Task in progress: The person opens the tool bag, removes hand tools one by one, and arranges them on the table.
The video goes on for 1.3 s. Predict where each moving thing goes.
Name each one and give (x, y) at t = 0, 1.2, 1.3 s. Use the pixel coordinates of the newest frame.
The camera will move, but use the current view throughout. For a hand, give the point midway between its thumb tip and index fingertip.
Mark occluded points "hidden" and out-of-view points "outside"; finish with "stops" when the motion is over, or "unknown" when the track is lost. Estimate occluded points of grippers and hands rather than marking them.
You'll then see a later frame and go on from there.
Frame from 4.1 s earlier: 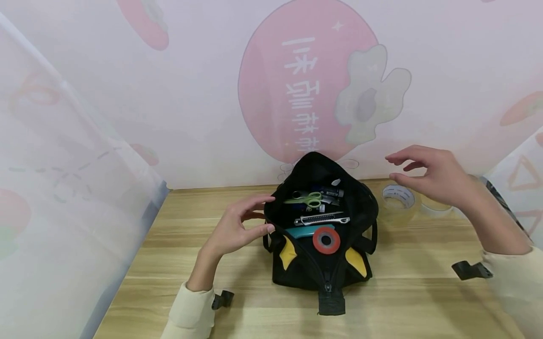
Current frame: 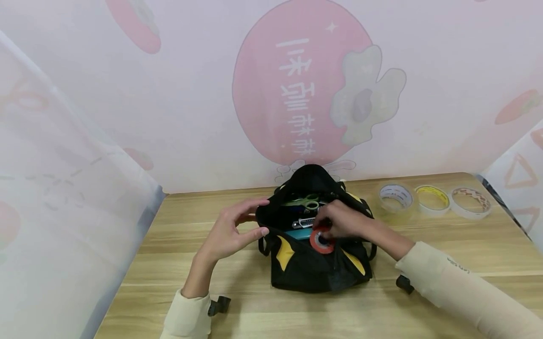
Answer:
red tape roll: (322, 239) (326, 209) (331, 207)
right hand: (307, 230) (313, 201) (316, 198)

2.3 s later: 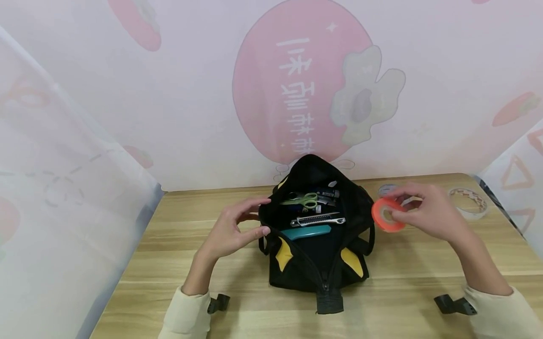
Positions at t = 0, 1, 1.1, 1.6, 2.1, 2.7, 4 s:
red tape roll: (389, 215) (401, 230) (401, 231) (402, 234) (402, 235) (397, 239) (397, 239)
right hand: (375, 205) (387, 222) (387, 222) (387, 225) (389, 228) (388, 229) (370, 194)

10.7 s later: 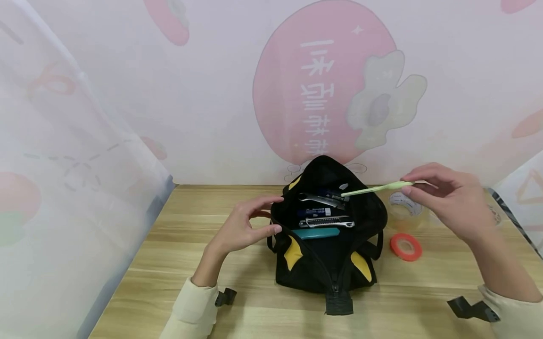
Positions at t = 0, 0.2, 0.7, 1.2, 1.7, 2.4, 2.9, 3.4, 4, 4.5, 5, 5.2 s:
light green scissors: hidden (399, 193) hidden (447, 219) (456, 230) (453, 233) (448, 234) stops

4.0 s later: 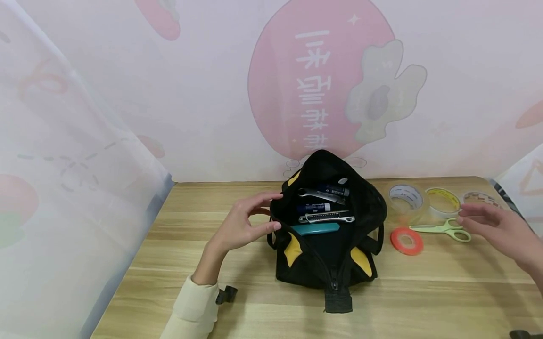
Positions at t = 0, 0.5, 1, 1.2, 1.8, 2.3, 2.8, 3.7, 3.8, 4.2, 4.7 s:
right hand: (445, 212) (428, 205) (396, 188) (380, 185) (343, 182) (319, 187) (305, 189) (304, 200) (304, 200) (302, 206) (302, 208)

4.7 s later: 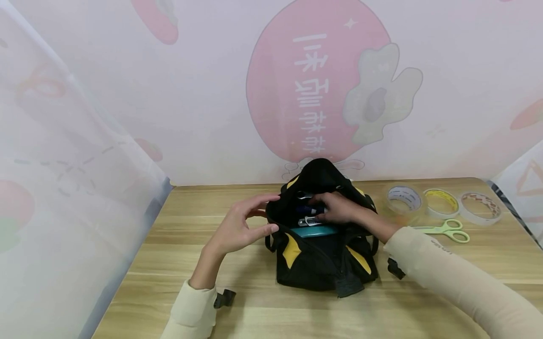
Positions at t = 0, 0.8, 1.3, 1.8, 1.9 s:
blue glue stick: (312, 211) (313, 210) (315, 201) (326, 196) (331, 195)
right hand: (301, 210) (299, 209) (300, 201) (312, 197) (314, 195)

